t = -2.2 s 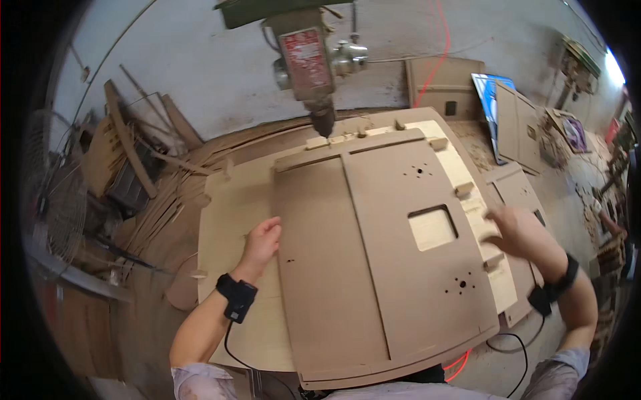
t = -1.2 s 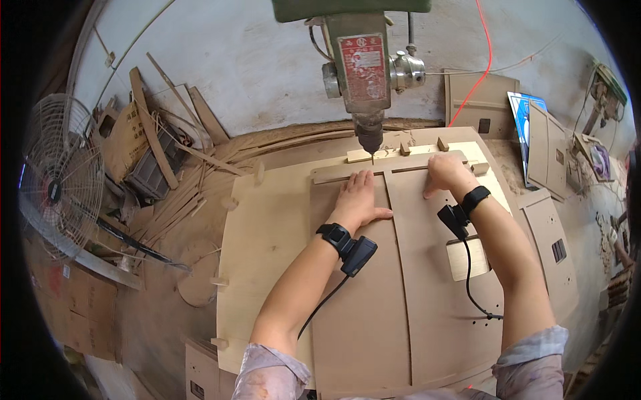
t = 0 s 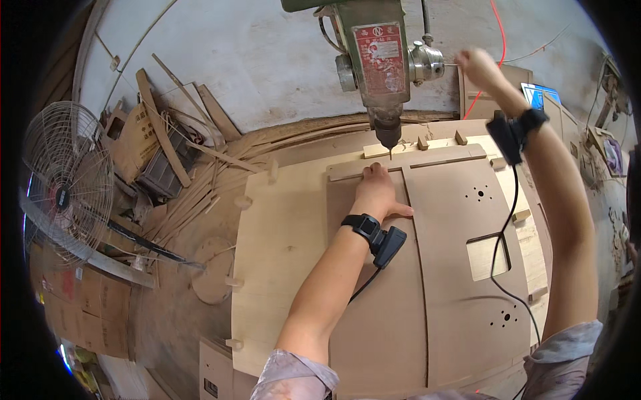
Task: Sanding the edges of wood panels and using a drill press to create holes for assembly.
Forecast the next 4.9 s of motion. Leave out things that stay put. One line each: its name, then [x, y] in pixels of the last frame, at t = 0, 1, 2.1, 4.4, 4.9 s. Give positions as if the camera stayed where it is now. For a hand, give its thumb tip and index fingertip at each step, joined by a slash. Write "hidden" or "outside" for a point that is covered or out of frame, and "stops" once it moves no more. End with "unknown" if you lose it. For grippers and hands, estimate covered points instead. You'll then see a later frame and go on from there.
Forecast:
drill press feed lever: [426, 17] [446, 30] [491, 58] [434, 19] [426, 10]
left hand: [407, 216]/[379, 174] [409, 215]/[382, 170] [409, 215]/[381, 169] [411, 215]/[384, 171] [387, 211]/[367, 165]
right hand: [453, 61]/[459, 69] [444, 6]/[444, 12] [466, 58]/[464, 53] outside [445, 98]/[451, 91]

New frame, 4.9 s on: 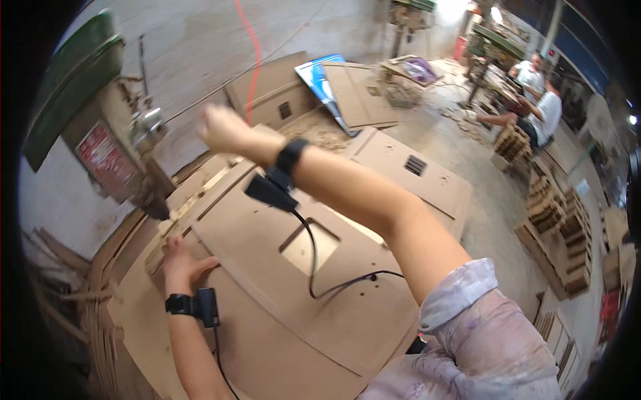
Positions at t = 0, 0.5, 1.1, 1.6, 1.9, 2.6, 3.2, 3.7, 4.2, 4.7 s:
brown MDF panel with square cutout: [280, 285] [277, 278] [272, 284] [286, 294] [276, 306] [276, 316] [239, 356] [225, 364] stops
left hand: [212, 267]/[174, 239] [198, 258]/[168, 229] [228, 365]/[207, 341] outside outside outside outside outside outside outside
right hand: [195, 139]/[201, 127] [325, 251]/[330, 230] [309, 249]/[325, 233] [315, 247]/[327, 232] [328, 240]/[341, 229] [338, 229]/[341, 212] [296, 295]/[292, 274] [284, 308]/[279, 290] [288, 304]/[283, 294] [285, 304]/[282, 298]

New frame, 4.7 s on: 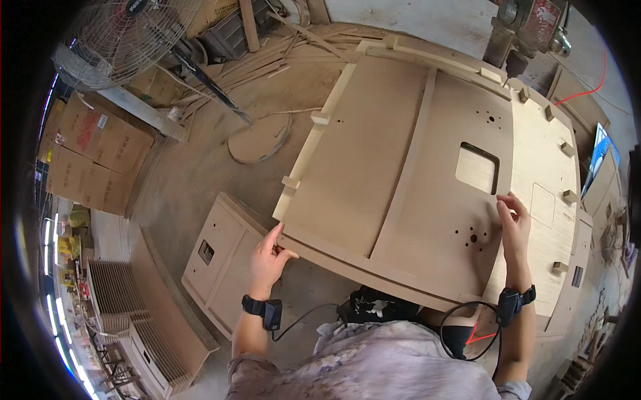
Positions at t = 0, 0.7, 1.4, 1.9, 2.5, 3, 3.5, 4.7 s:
brown MDF panel with square cutout: [411, 170] [429, 185] [425, 165] [425, 167] [423, 166] [408, 166] stops
drill press feed lever: [567, 16] [567, 16] [567, 16] [567, 16] [567, 16] [567, 16] [565, 24] [599, 63]
left hand: [292, 252]/[279, 226] [357, 288]/[367, 255] [394, 247]/[411, 204] [473, 129]/[480, 87] [479, 120]/[470, 84] [470, 124]/[470, 89] stops
right hand: [499, 203]/[497, 199] [492, 201]/[490, 204] [484, 210]/[485, 215] [486, 217]/[487, 217] [491, 198]/[494, 184] [531, 128]/[531, 119] [561, 19]/[559, 18] [582, 52]/[582, 52]

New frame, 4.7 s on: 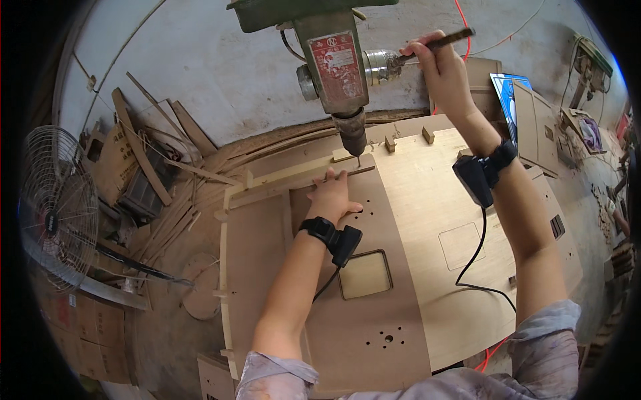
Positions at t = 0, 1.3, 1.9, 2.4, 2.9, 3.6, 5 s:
brown MDF panel with square cutout: [320, 285] [318, 287] [317, 287] [319, 287] [328, 279] [333, 295] [316, 300]
drill press feed lever: [439, 42] [403, 107] [417, 107] [396, 19] hidden hidden [383, 20]
left hand: [358, 211]/[342, 172] [356, 210]/[337, 169] [360, 211]/[343, 169] [363, 208]/[345, 171] [377, 202]/[357, 164] [334, 239]/[320, 203] [245, 381]/[238, 368]
right hand: [416, 45]/[417, 44] [413, 126]/[416, 124] [430, 136]/[431, 118] outside [441, 85]/[440, 88] [430, 248]/[412, 229] [427, 253]/[413, 237]

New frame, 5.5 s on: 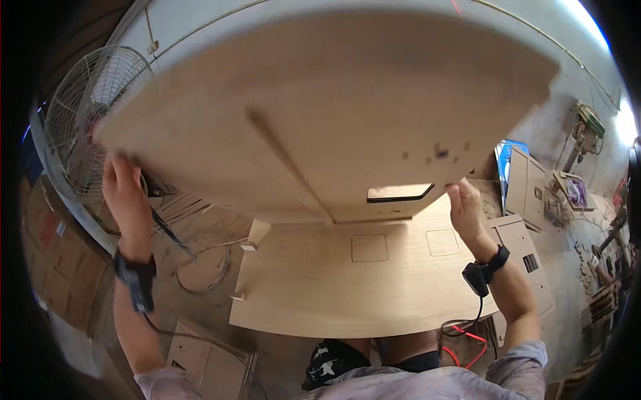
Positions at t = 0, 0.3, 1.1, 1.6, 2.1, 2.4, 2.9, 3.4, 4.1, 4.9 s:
brown MDF panel with square cutout: [320, 140] [342, 132] [387, 220] [383, 275] [391, 264] [394, 262] [402, 253] [409, 250] [404, 262] [400, 271]
left hand: [117, 158]/[132, 153] [194, 119]/[203, 112] [262, 188]/[272, 192] [310, 234]/[304, 240] [309, 269]/[303, 249] [323, 294]/[314, 264] [317, 270]/[317, 252] [336, 273]/[336, 255] [328, 258]/[327, 244] [326, 328]/[318, 308]
right hand: [447, 184]/[440, 182] [454, 186]/[441, 175] [496, 267]/[482, 265] [452, 275]/[452, 277] [471, 315]/[475, 300] [475, 327]/[472, 323] [485, 315]/[482, 311] [490, 313]/[488, 310] [499, 305]/[496, 297] [474, 337]/[492, 310]

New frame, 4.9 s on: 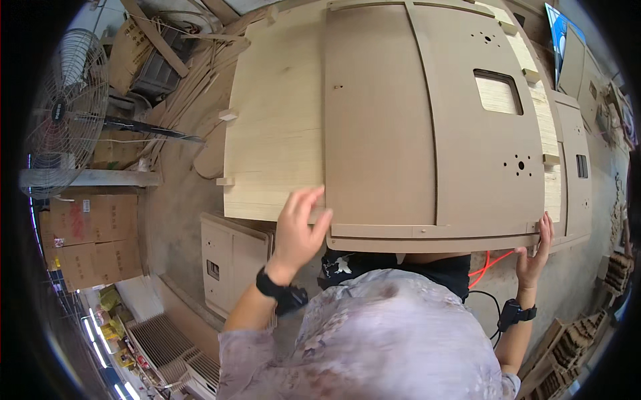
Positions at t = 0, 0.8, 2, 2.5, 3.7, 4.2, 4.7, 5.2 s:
brown MDF panel with square cutout: [433, 125] [443, 117] [433, 114] [426, 111] stops
left hand: [331, 208]/[319, 181] [318, 225]/[307, 193] [355, 82]/[341, 58] [408, 44]/[378, 8] stops
right hand: [514, 245]/[540, 216] [506, 247]/[541, 218] [457, 49]/[460, 21] [454, 50]/[457, 19] unknown

